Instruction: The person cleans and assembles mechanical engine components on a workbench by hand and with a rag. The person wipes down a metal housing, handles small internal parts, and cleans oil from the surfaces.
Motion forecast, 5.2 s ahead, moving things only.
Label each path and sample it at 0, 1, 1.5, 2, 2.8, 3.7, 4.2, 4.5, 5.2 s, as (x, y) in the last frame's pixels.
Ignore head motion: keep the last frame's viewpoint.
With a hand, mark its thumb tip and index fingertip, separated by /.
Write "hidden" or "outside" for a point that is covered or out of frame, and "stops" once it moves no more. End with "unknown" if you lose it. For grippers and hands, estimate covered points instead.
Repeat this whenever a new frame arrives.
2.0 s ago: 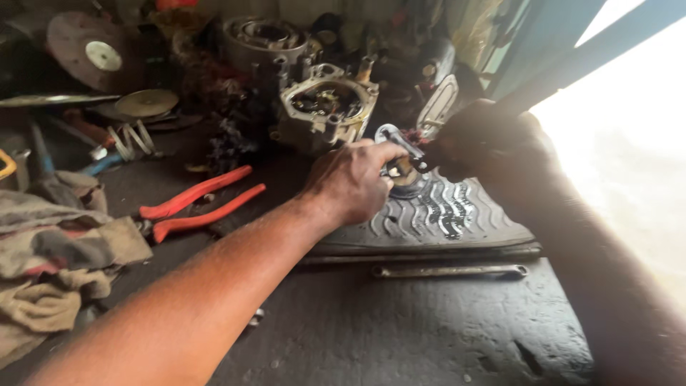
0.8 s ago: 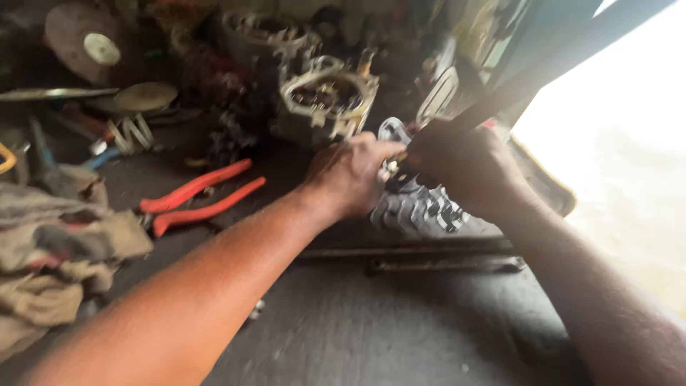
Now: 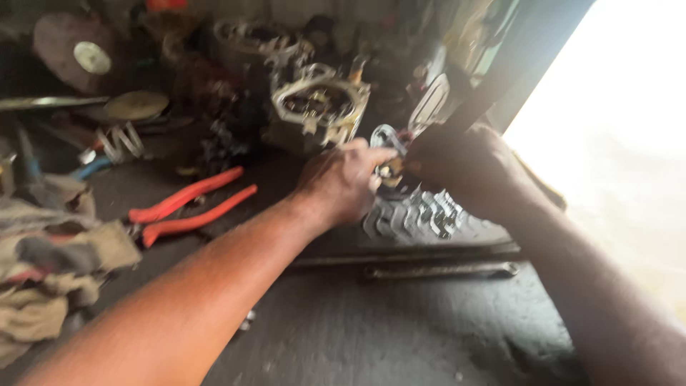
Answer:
long flat metal bar: (493, 88) (465, 79) (489, 88) (547, 120) (503, 99) (536, 89) (571, 85) (540, 90) (541, 92)
teardrop-shaped metal housing with brass centre: (390, 164) (393, 168) (393, 164) (396, 167) (395, 165) (397, 170) (407, 169) (392, 165) (392, 170)
left hand: (375, 177)/(395, 154) (375, 181)/(390, 162) (374, 179)/(392, 169) (374, 175)/(393, 160) (376, 177)/(393, 164) (383, 170)/(394, 164) (381, 169)/(388, 140) (376, 173)/(384, 141) (371, 173)/(391, 149)
right hand: (418, 163)/(413, 160) (399, 179)/(402, 166) (397, 174)/(398, 160) (419, 190)/(412, 178) (412, 178)/(423, 175) (426, 174)/(441, 165) (435, 159)/(443, 154) (394, 181)/(407, 171) (402, 180)/(415, 168)

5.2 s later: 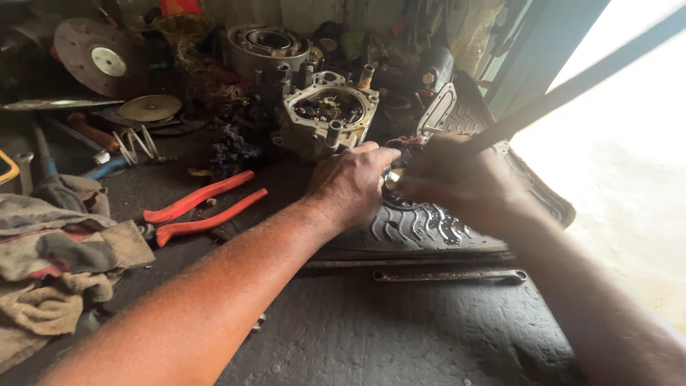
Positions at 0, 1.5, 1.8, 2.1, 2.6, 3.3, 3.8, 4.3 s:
long flat metal bar: (541, 105) (560, 115) (557, 107) (561, 113) (539, 105) (530, 88) (524, 95) (536, 90)
teardrop-shaped metal housing with brass centre: (394, 178) (404, 180) (403, 178) (409, 181) (400, 182) (405, 182) stops
left hand: (374, 180)/(394, 158) (374, 183)/(403, 169) (376, 188)/(400, 169) (398, 176)/(400, 154) (389, 186)/(406, 166) stops
right hand: (404, 187)/(417, 176) (433, 181)/(434, 171) (436, 183)/(441, 173) (433, 179)/(442, 174) (408, 185)/(421, 174) (417, 184)/(432, 185) (425, 177)/(438, 179) (429, 175)/(440, 174)

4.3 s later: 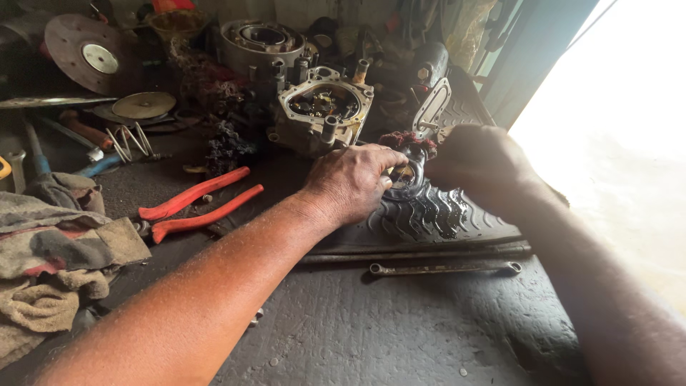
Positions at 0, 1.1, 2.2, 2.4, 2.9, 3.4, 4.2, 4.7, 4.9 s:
long flat metal bar: (533, 81) (510, 116) (539, 103) (536, 91) (503, 93) (516, 96) (511, 92) (526, 96) (525, 93)
right hand: (426, 168)/(437, 168) (436, 144)/(438, 155) (438, 141)/(435, 146) (432, 142)/(430, 149) (430, 149)/(430, 157) (429, 137)/(429, 150) (420, 145)/(419, 154) (437, 138)/(436, 146) (441, 148)/(437, 140)

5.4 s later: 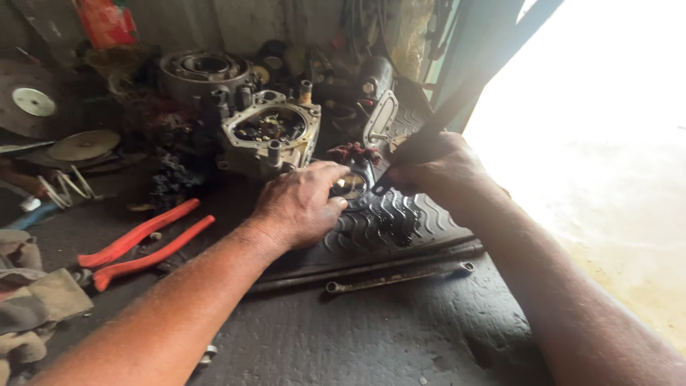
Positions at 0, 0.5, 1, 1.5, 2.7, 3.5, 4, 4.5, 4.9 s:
long flat metal bar: (466, 91) (462, 91) (435, 84) (425, 96) (452, 85) (479, 79) (462, 80) (493, 76) (475, 75)
left hand: (343, 202)/(345, 169) (343, 202)/(347, 173) (345, 197)/(349, 168) (357, 201)/(352, 172) (362, 213)/(346, 185) (367, 216)/(344, 192) (365, 212)/(342, 189) stops
right hand: (393, 172)/(392, 159) (386, 171)/(385, 160) (380, 168)/(378, 160) (376, 162)/(375, 159) (374, 165)/(375, 160) (373, 175)/(380, 170) (376, 178)/(384, 171) (374, 163)/(383, 157) (377, 168)/(381, 165)

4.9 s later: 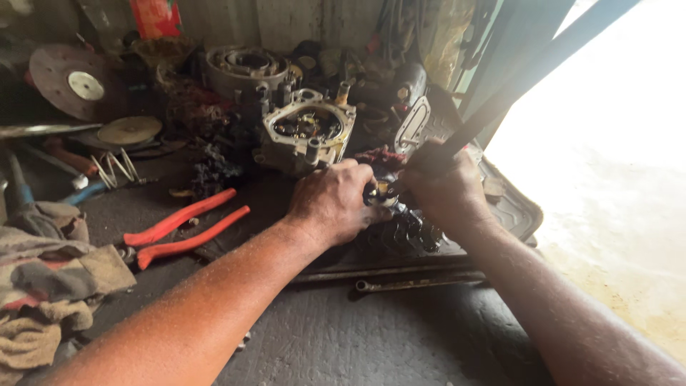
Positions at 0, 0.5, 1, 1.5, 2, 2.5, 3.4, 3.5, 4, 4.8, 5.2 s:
long flat metal bar: (514, 89) (501, 94) (491, 102) (519, 101) (511, 104) (524, 100) (538, 113) (536, 113) (527, 101) (510, 105) (530, 106)
right hand: (406, 173)/(410, 170) (408, 168)/(410, 169) (402, 174)/(410, 169) (419, 169)/(417, 170) (415, 173)/(417, 170) (409, 168)/(412, 166) (414, 167)/(421, 162) (412, 170)/(419, 165) (412, 171)/(416, 167) (418, 179)/(415, 173) (424, 166)/(425, 163)

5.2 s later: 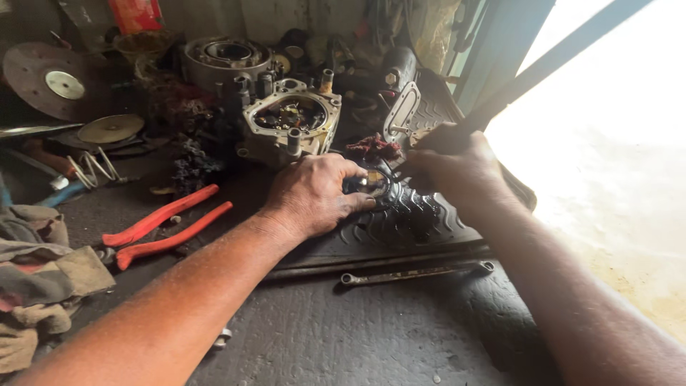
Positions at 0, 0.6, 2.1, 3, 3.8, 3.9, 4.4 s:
long flat metal bar: (520, 86) (511, 85) (605, 192) (409, 14) hidden hidden hidden
teardrop-shaped metal housing with brass centre: (373, 179) (374, 179) (374, 154) (383, 179) (363, 158) (362, 155) (395, 135)
small dark red oily rag: (375, 147) (375, 147) (375, 147) (375, 147) (378, 153) (420, 142) (491, 187)
left hand: (374, 204)/(365, 175) (376, 207)/(364, 178) (377, 171)/(353, 125) (372, 187)/(347, 140) (354, 156)/(350, 146) (351, 152)/(347, 145) (379, 141)/(363, 128)
right hand: (413, 153)/(414, 150) (409, 159)/(409, 157) (471, 174)/(475, 172) (452, 87)/(437, 74) (390, 127)/(394, 129) (434, 115)/(421, 112) (518, 161)/(499, 167)

